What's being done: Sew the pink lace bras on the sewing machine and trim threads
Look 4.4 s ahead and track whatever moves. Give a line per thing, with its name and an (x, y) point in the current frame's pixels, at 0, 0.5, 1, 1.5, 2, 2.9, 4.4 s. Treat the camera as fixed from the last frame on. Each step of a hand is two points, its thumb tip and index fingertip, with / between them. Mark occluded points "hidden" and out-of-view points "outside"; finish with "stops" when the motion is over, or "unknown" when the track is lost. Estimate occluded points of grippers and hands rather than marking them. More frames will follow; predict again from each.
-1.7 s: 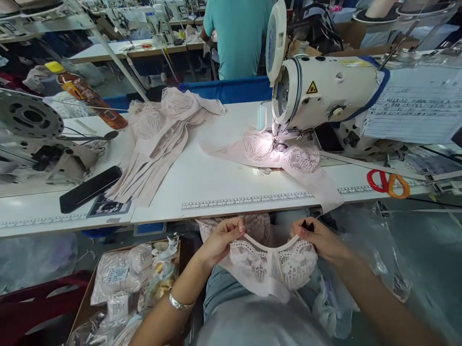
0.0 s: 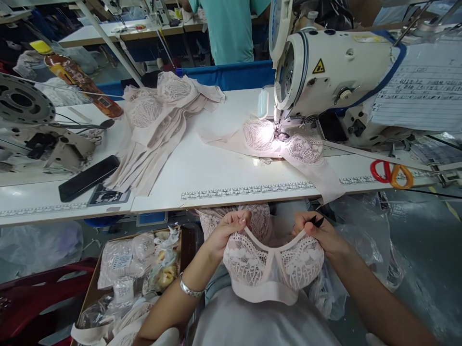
pink lace bra: (271, 266) (272, 266) (296, 254) (283, 244) (273, 235) (271, 236) (288, 241)
black thread snips: (316, 221) (314, 226) (337, 236) (304, 248) (307, 240) (328, 232) (316, 230)
left hand: (247, 220)/(237, 229) (252, 220)/(240, 228) (276, 212)/(273, 208) (277, 235)/(274, 237) (270, 236)/(258, 233) (250, 225)/(244, 225) (279, 231)/(275, 240)
right hand: (307, 223)/(311, 236) (304, 232)/(299, 239) (315, 244)/(315, 256) (291, 233)/(284, 241) (296, 231)/(287, 235) (309, 228)/(311, 239) (293, 238)/(292, 229)

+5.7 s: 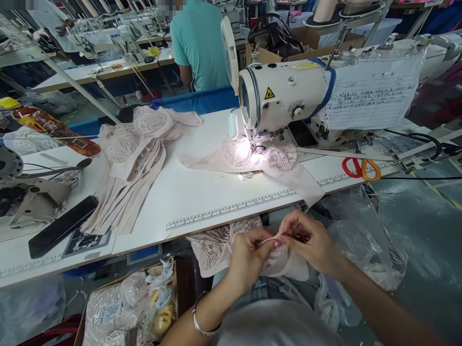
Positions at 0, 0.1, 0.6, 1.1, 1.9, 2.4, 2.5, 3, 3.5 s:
pink lace bra: (282, 256) (282, 255) (281, 254) (280, 255) (270, 245) (265, 240) (265, 238) (265, 256) (261, 287)
black thread snips: (300, 232) (308, 227) (296, 232) (293, 233) (347, 224) (321, 210) (299, 236) (300, 275) (289, 243)
left hand: (281, 239)/(276, 248) (280, 237)/(276, 246) (283, 238)/(282, 245) (282, 236)/(278, 243) (240, 243)/(240, 243) (245, 247)/(242, 238) (248, 248)/(247, 239) (259, 266)/(252, 271) (253, 247)/(229, 255)
right hand: (280, 232)/(287, 236) (289, 225)/(294, 240) (281, 233)/(280, 237) (284, 223)/(283, 230) (323, 220)/(320, 228) (299, 212)/(302, 212) (282, 227)/(279, 223) (281, 255)/(287, 266) (272, 252)/(296, 254)

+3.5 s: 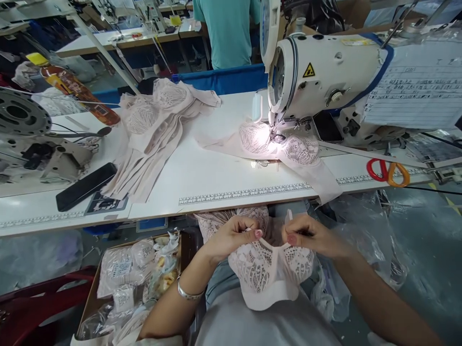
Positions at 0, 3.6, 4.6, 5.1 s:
pink lace bra: (272, 269) (237, 212) stops
black thread snips: (303, 234) (289, 151) (292, 150) (289, 155)
left hand: (267, 231)/(240, 236) (259, 142)/(267, 146) (262, 158)/(271, 149) (262, 149)/(270, 144)
right hand: (285, 239)/(308, 245) (290, 149)/(284, 149) (293, 151)/(282, 147) (299, 154)/(278, 147)

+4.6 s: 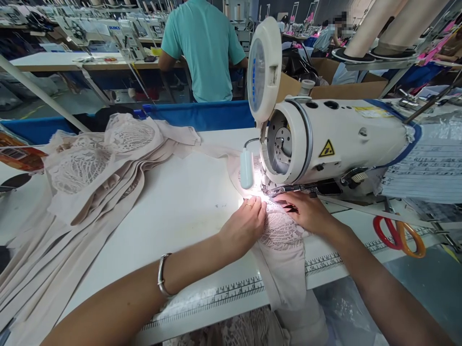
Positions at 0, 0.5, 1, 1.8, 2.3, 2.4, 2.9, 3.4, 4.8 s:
pink lace bra: (269, 210) (267, 208) (262, 209) (260, 218) (247, 209) (246, 208) (245, 205) (246, 207) (234, 197)
black thread snips: (290, 208) (287, 213) (285, 215) (291, 220) (291, 221) (292, 221) (289, 221) stops
left hand: (255, 220)/(265, 205) (254, 209)/(263, 201) (248, 201)/(259, 201) (266, 217)/(269, 215) (256, 204)/(260, 210) (256, 205)/(263, 210) (253, 205)/(253, 210) (261, 213)/(260, 218) (263, 223)/(273, 219)
right hand: (291, 208)/(277, 203) (298, 212)/(272, 202) (295, 213)/(270, 201) (292, 209)/(274, 214) (283, 211)/(268, 212) (283, 211)/(268, 211) (288, 208)/(269, 211) (287, 207)/(269, 210) (289, 208)/(268, 206)

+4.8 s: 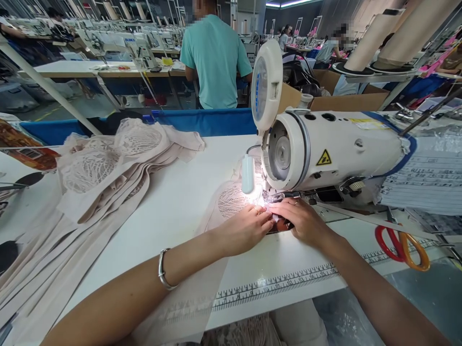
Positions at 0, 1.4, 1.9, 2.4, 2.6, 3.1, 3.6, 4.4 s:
pink lace bra: (235, 202) (227, 184) (228, 179) stops
pink lace bra: (113, 158) (113, 158) (105, 156) (234, 274) (259, 292) (257, 281) (258, 286) (250, 295)
black thread snips: (287, 225) (290, 228) (295, 257) outside (278, 303) (279, 262) (274, 271) (260, 280)
left hand: (263, 229)/(273, 225) (242, 198)/(242, 184) (96, 165)/(92, 163) (138, 265)/(149, 247) (197, 236)/(197, 232) (257, 297)/(261, 286) (260, 289)/(239, 308) (224, 247)/(227, 263)
right hand: (289, 215)/(268, 211) (292, 223)/(279, 229) (298, 249)/(280, 249) outside (262, 302)/(258, 323) (262, 258)/(270, 270) (254, 274)/(274, 283) (248, 284)/(267, 294)

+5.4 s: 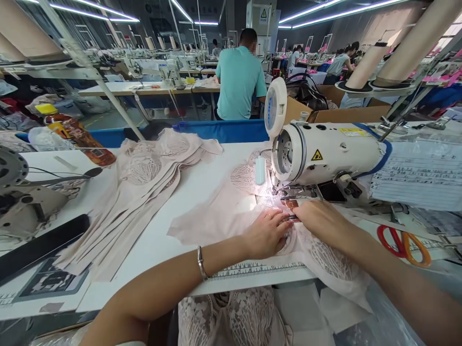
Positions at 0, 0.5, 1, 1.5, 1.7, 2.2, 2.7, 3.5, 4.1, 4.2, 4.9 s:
pink lace bra: (292, 238) (287, 234) (288, 238) (289, 238) (290, 238) (291, 238) (291, 239) (293, 242) (283, 231) (280, 226) (283, 227)
black thread snips: (292, 218) (287, 208) (282, 212) (280, 215) (280, 215) (281, 214) (282, 214) (286, 215) (277, 206) (284, 208) (291, 221)
left hand: (287, 240)/(292, 225) (278, 220)/(275, 205) (280, 224)/(275, 212) (279, 222)/(278, 206) (279, 220)/(276, 204) (279, 220)/(276, 204) (276, 218)/(276, 207) (274, 226)/(280, 217) (269, 215)/(269, 215) (274, 222)/(269, 213) (277, 221)/(277, 220)
right hand: (297, 207)/(303, 216) (283, 207)/(287, 212) (284, 208)/(280, 209) (285, 211)/(276, 205) (287, 212)/(275, 202) (290, 215)/(277, 204) (289, 214)/(276, 202) (290, 214)/(277, 205) (287, 205)/(278, 206) (291, 208)/(283, 208) (303, 221)/(278, 204)

